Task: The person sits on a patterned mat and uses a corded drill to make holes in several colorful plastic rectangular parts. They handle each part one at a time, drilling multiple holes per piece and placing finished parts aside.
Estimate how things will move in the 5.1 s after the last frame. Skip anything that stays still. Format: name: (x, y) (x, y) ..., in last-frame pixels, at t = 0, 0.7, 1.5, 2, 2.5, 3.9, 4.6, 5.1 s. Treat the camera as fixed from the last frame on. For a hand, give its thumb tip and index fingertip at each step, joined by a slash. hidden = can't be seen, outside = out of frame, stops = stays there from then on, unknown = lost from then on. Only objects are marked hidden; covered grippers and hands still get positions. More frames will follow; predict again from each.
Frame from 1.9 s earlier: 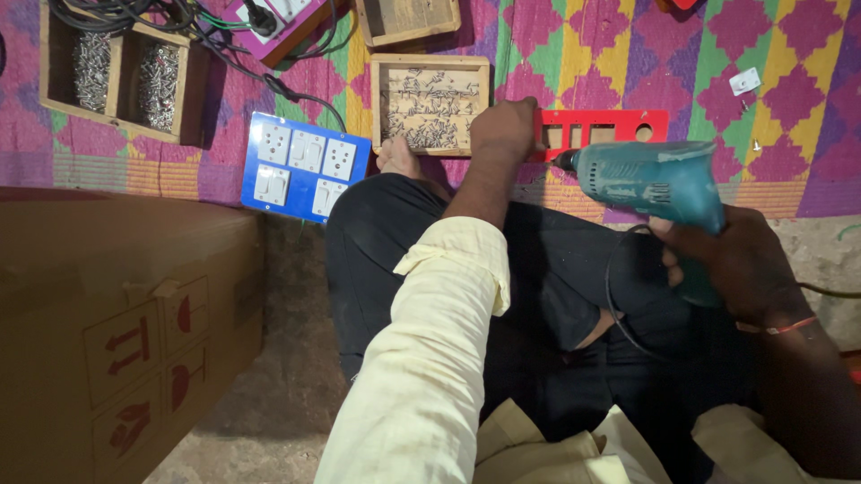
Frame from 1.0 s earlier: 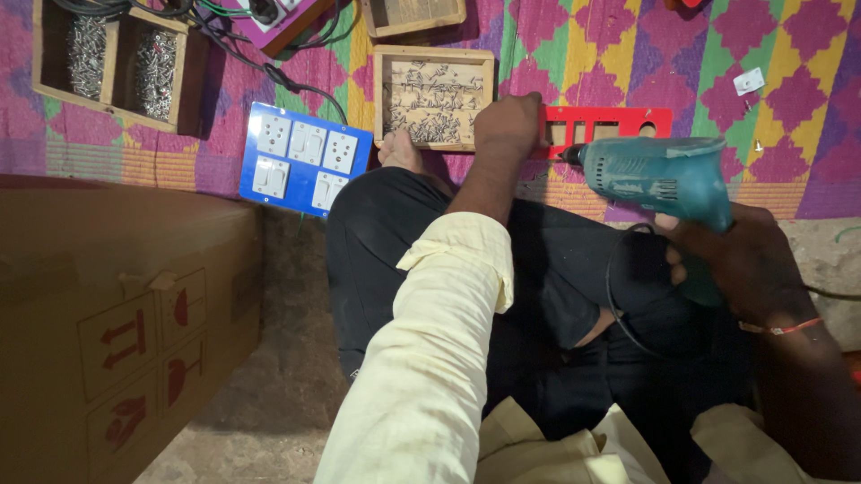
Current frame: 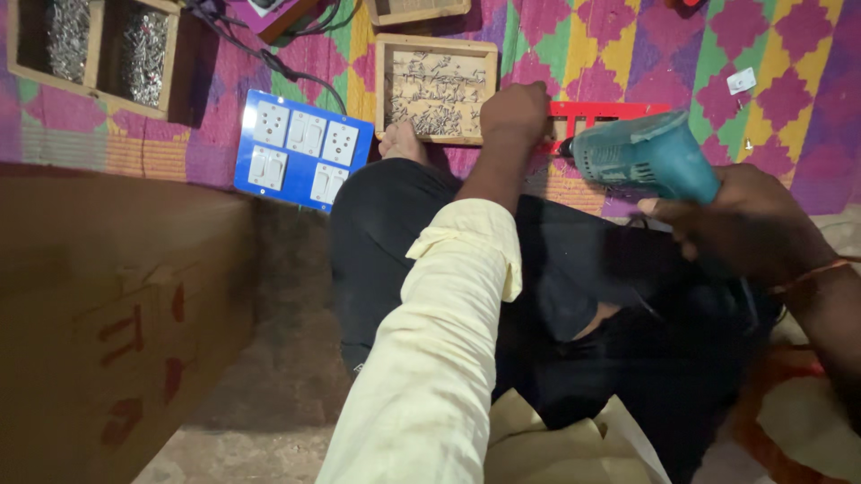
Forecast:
teal corded drill: (648, 161) (649, 157) (662, 122) (657, 114) (660, 113) (668, 69) (676, 81) (766, 177)
red plastic switch box with cutouts: (600, 117) (595, 117) (588, 133) (585, 133) (587, 132) (596, 127) stops
right hand: (650, 211)/(684, 234) (642, 206)/(672, 217) (666, 166)/(670, 175) (658, 156)/(666, 167) (661, 157)/(667, 165) (676, 111)/(707, 138) (680, 126)/(699, 144) (754, 234)/(747, 237)

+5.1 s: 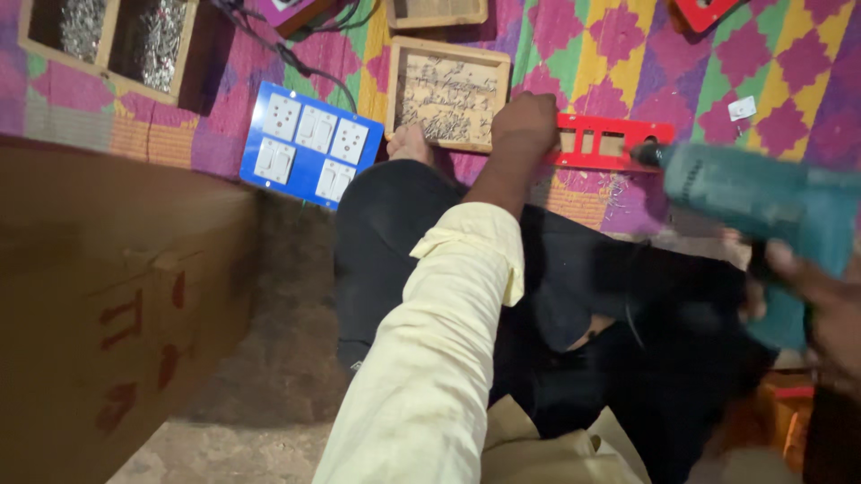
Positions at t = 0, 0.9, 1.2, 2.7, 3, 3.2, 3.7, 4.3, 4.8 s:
teal corded drill: (764, 202) (737, 297) (744, 302) (734, 297) (733, 297) (732, 296) (733, 296) (720, 294) (735, 285)
red plastic switch box with cutouts: (603, 144) (598, 144) (599, 143) (595, 138) (591, 135) (594, 136) (598, 135) (593, 96) outside
left hand: (552, 128)/(550, 111) (592, 122)/(581, 117) (607, 161)/(590, 154) (571, 158)/(574, 142) (564, 144)/(563, 134) (582, 142)/(575, 135) (598, 163)/(603, 157) (584, 117)/(588, 97) outside
right hand: (750, 256)/(743, 259) (771, 348)/(718, 328) (774, 346)/(719, 326) (761, 342)/(714, 323) (761, 341)/(712, 324) (761, 341)/(711, 323) (761, 340)/(715, 320) (750, 339)/(699, 324) (764, 329)/(716, 315)

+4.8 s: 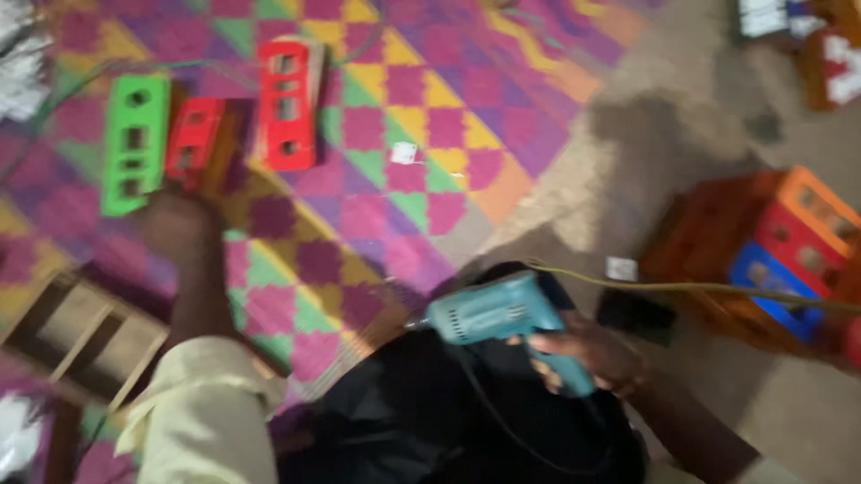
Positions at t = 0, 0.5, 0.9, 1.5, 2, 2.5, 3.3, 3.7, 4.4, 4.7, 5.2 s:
teal corded drill: (495, 315) (527, 321) (543, 330) (490, 327) (547, 293) (426, 252) (398, 273) (399, 269) (397, 267) (391, 273) (375, 271)
red plastic switch box with cutouts: (199, 140) (215, 179) stops
red plastic switch box with cutouts: hidden outside outside (743, 172) (333, 278) (325, 274) (323, 288) stops
left hand: (196, 183)/(173, 162) (555, 191)/(562, 163) outside (665, 272)/(685, 238) (298, 343)/(301, 320) (340, 332)/(283, 293) (324, 328)/(283, 291) (323, 329)/(283, 291) (318, 326)/(281, 291) (304, 318)/(284, 289) (310, 331)/(282, 294)
right hand: (536, 337)/(514, 340) (536, 346)/(529, 351) (556, 363)/(556, 378) (549, 354)/(530, 354) (593, 337)/(537, 325) (457, 299)/(476, 290) (422, 292)/(458, 301) (425, 287)/(463, 299) (421, 287)/(460, 295) (416, 304)/(466, 301) (407, 300)/(445, 297)

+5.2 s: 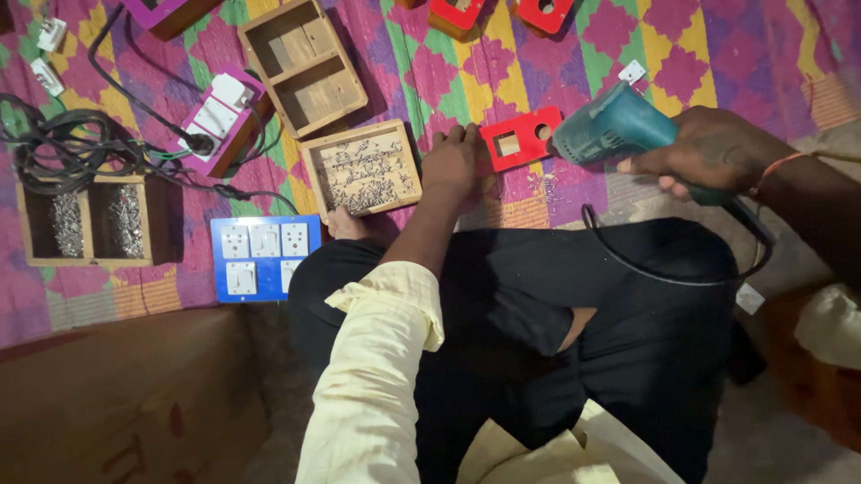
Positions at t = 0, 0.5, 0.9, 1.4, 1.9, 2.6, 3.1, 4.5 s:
teal corded drill: (616, 129) (627, 127) (629, 127) (619, 131) (617, 129) (619, 136) (640, 130) (639, 124)
left hand: (474, 171)/(471, 126) (474, 155)/(472, 126) (472, 159)/(472, 127) (472, 154)/(472, 123) (472, 151)/(472, 125) (473, 157)/(472, 125) (480, 168)/(472, 126) (479, 163)/(472, 124)
right hand: (628, 169)/(664, 186) (639, 170)/(663, 184) (639, 167)/(662, 181) (631, 174)/(664, 192) (628, 171)/(668, 189) (633, 176)/(667, 190) (648, 165)/(672, 182) (648, 161)/(673, 174)

